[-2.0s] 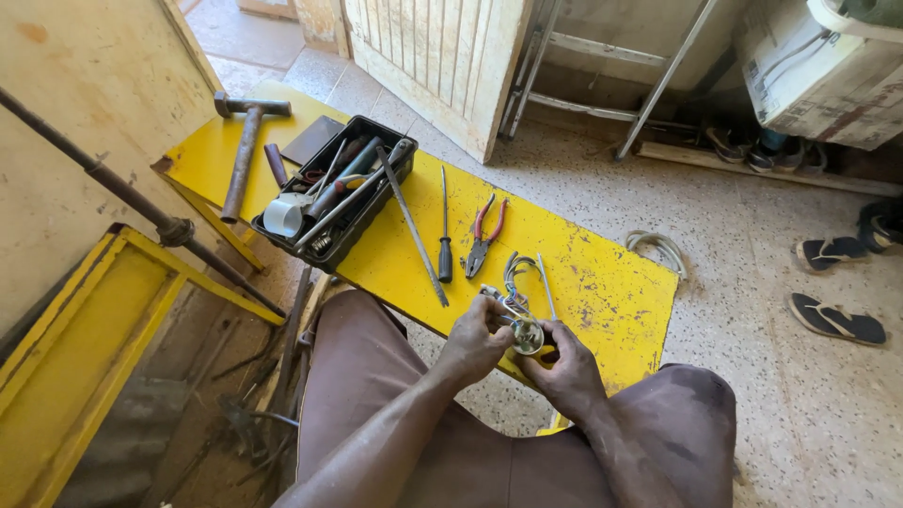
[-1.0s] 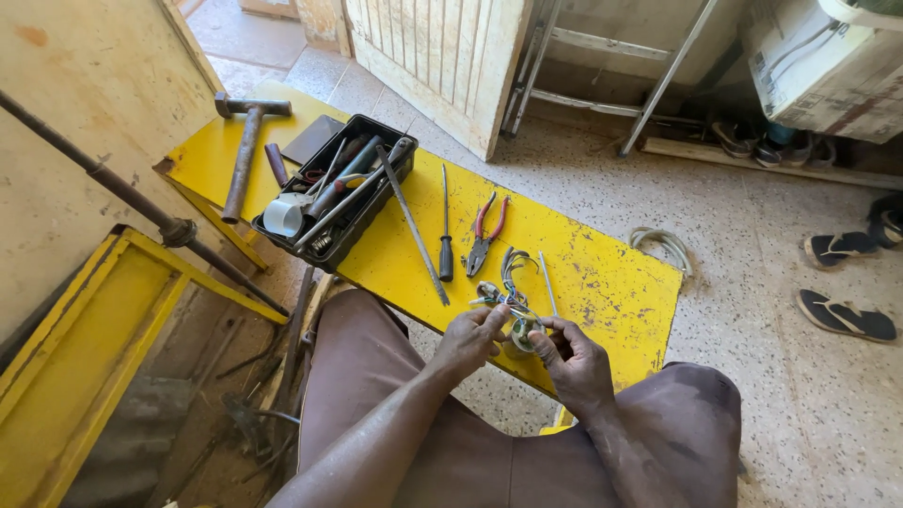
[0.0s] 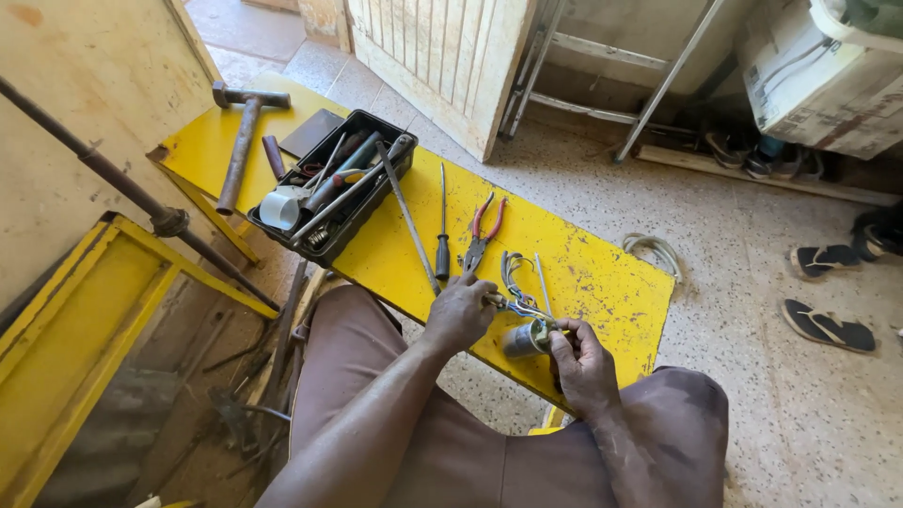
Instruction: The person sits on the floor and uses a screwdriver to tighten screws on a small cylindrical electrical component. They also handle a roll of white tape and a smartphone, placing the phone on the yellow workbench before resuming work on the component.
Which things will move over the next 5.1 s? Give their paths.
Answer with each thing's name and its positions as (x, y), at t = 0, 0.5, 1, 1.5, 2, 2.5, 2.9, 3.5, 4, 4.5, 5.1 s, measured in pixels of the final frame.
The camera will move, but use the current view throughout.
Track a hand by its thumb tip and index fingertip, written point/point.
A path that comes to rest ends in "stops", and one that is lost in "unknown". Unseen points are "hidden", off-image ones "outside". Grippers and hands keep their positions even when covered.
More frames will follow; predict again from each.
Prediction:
bundle of wires with connector: (511, 288) (503, 294) (498, 297) (489, 292) (491, 288) (493, 288) (491, 291) (502, 288) (530, 279) stops
black-handled flat screwdriver: (443, 230) (443, 230) (443, 230) (443, 230) (443, 230) (443, 230) (443, 230) (443, 230) (443, 230) (444, 227) (474, 228)
screwdriver with black and orange handle: (545, 294) (545, 294) (545, 294) (545, 294) (545, 294) (545, 294) (545, 294) (545, 294) (580, 303) (568, 318) (572, 323)
left hand: (494, 311)/(497, 293) (494, 297)/(490, 293) (489, 285)/(481, 287) (477, 285)/(479, 287) (470, 300)/(477, 278) (470, 304)/(478, 276) (473, 308)/(480, 279) (495, 303)/(497, 298) (520, 310)/(517, 301) (465, 286)/(468, 277) (451, 259)/(450, 249)
right hand: (558, 335)/(556, 326) (568, 330)/(564, 319) (566, 334)/(565, 327) (546, 335)/(547, 324) (541, 338)/(545, 322) (537, 341)/(542, 324) (541, 342)/(542, 321) (569, 328)/(578, 320) (561, 338)/(570, 319) (560, 345)/(572, 332) (586, 326)/(589, 319)

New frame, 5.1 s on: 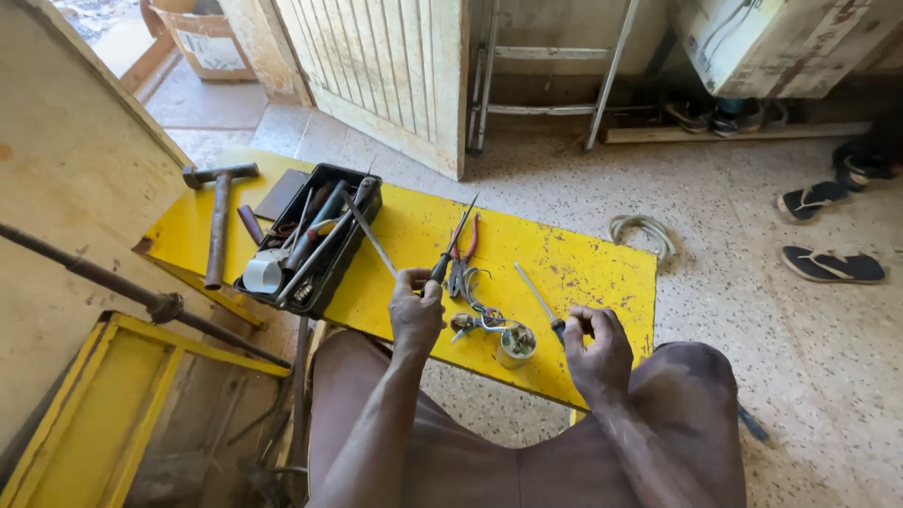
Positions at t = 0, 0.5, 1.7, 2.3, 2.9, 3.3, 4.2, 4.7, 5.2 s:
cylindrical metal capacitor: (516, 347) hidden (516, 328) (519, 324) (517, 312) (517, 316) (527, 331) stops
bundle of wires with connector: (477, 310) (477, 310) (477, 310) (477, 310) (477, 310) (477, 310) (497, 291) (521, 282) (491, 298)
black-handled flat screwdriver: (450, 248) (611, 301) (575, 362) (572, 349) (560, 353) (564, 351) (516, 274) stops
left hand: (432, 284)/(430, 274) (548, 352)/(552, 348) (522, 302)/(507, 316) (524, 287)/(506, 314) (523, 276)/(493, 305) (535, 292)/(505, 305) (528, 313)/(508, 324) stops
right hand: (574, 321)/(575, 313) (611, 321)/(595, 304) (627, 416)/(617, 386) (619, 389)/(610, 369) (596, 405)/(590, 377) (601, 400)/(592, 376) (500, 341)/(516, 313) stops

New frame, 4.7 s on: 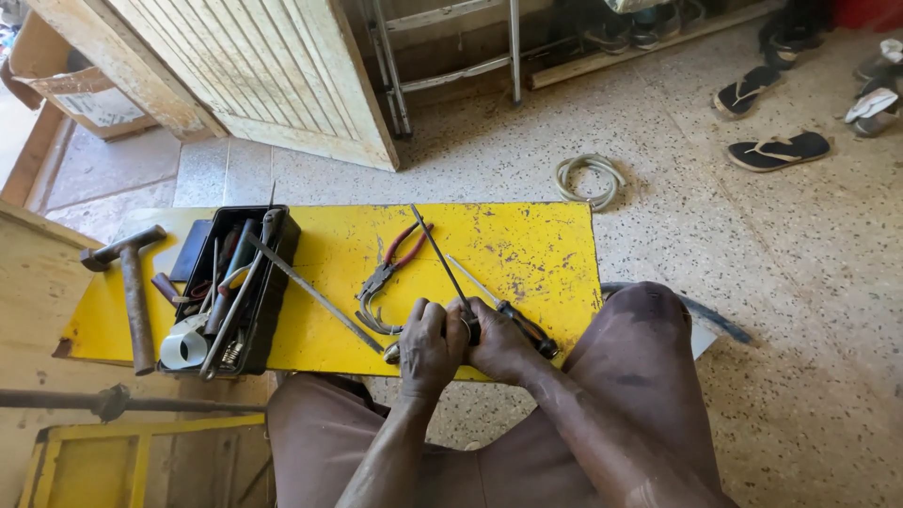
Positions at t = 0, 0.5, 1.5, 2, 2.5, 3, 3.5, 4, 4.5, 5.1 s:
bundle of wires with connector: (378, 323) (364, 343) (370, 321) (384, 316) (389, 313) (381, 321) (394, 320) (386, 320) (399, 310) (386, 308)
black-handled flat screwdriver: (447, 271) (444, 273) (470, 262) (469, 259) (478, 253) (471, 254) (472, 249) (461, 256) (474, 250) (466, 253)
right hand: (445, 349)/(450, 317) (436, 350)/(448, 313) (444, 338)/(471, 307) stops

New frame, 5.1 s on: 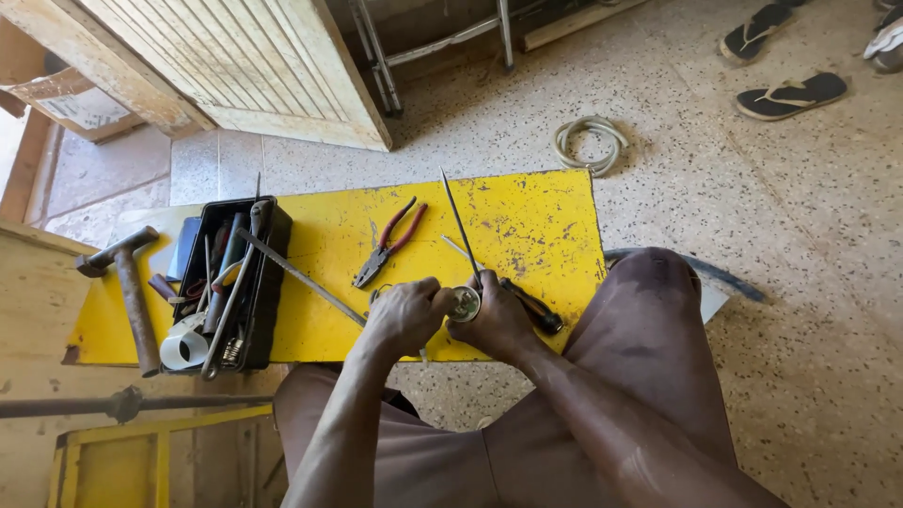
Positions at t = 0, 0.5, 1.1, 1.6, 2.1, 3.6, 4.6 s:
bundle of wires with connector: (378, 296) (381, 302) (380, 304) (381, 305) (380, 300) (420, 282) (417, 282)
left hand: (450, 291)/(439, 309) (452, 293)/(439, 311) (452, 290)/(442, 297) (456, 290)/(459, 290) (450, 295)/(452, 293) (466, 308)/(456, 311) (469, 321)/(453, 315)

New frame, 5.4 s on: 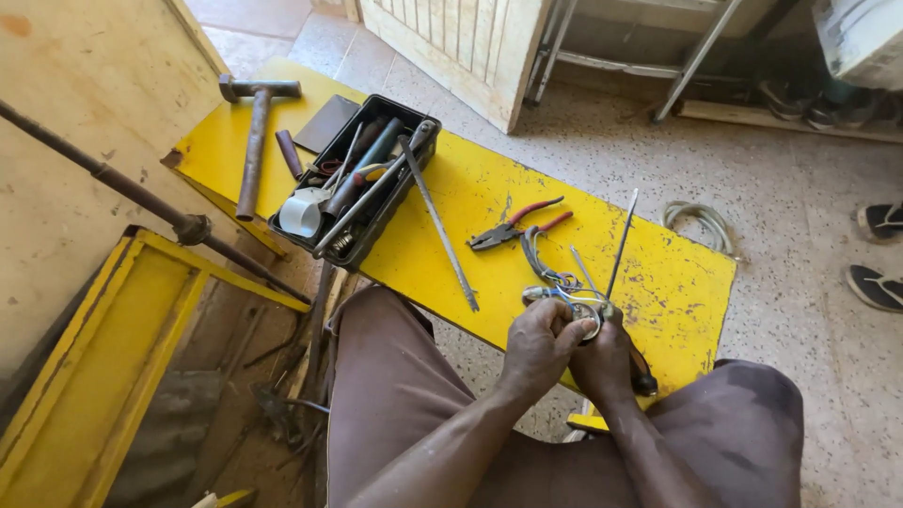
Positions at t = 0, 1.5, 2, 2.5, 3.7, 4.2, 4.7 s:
cylindrical metal capacitor: (584, 323) (569, 320) (563, 321) (553, 323) (570, 317) (583, 324) (587, 330)
bundle of wires with connector: (553, 281) (562, 281) (562, 282) (555, 280) (494, 241) stops
black-handled flat screwdriver: (621, 254) (602, 255) (596, 252) (585, 252) (598, 256) (604, 256) (607, 256)
left hand: (592, 325)/(573, 321) (590, 340)/(565, 326) (585, 322)/(564, 325) (588, 311)/(547, 340) (532, 279)/(498, 292) (310, 122)/(307, 101) (342, 139)/(318, 118)
right hand: (569, 324)/(589, 321) (549, 331)/(580, 317) (560, 322)/(579, 313) (540, 324)/(572, 315) stops

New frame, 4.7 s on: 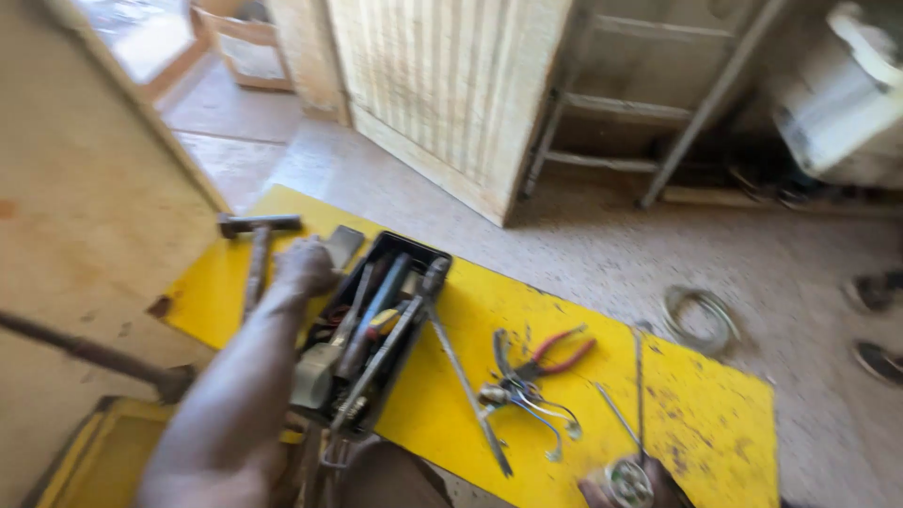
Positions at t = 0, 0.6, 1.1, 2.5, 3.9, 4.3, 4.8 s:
cylindrical metal capacitor: (628, 483) (600, 476) (598, 481) (586, 487) (595, 480) (590, 491) (589, 485)
black-handled flat screwdriver: (639, 399) (625, 400) (624, 416) (756, 414) (652, 440) (632, 437) (666, 425)
smartphone: (340, 248) (310, 251) (533, 357) (699, 427) (735, 454) stops
left hand: (341, 270)/(316, 249) (316, 249)/(295, 233) (535, 387)/(504, 339) (721, 474)/(691, 408) (619, 487)/(610, 468) (623, 495)/(608, 502) (616, 492)/(603, 490)
right hand: (578, 482)/(623, 476) (573, 482)/(614, 476) outside/(621, 474) (724, 424)/(717, 424) (642, 504)/(632, 496) (634, 506)/(625, 497) (661, 481)/(653, 476)

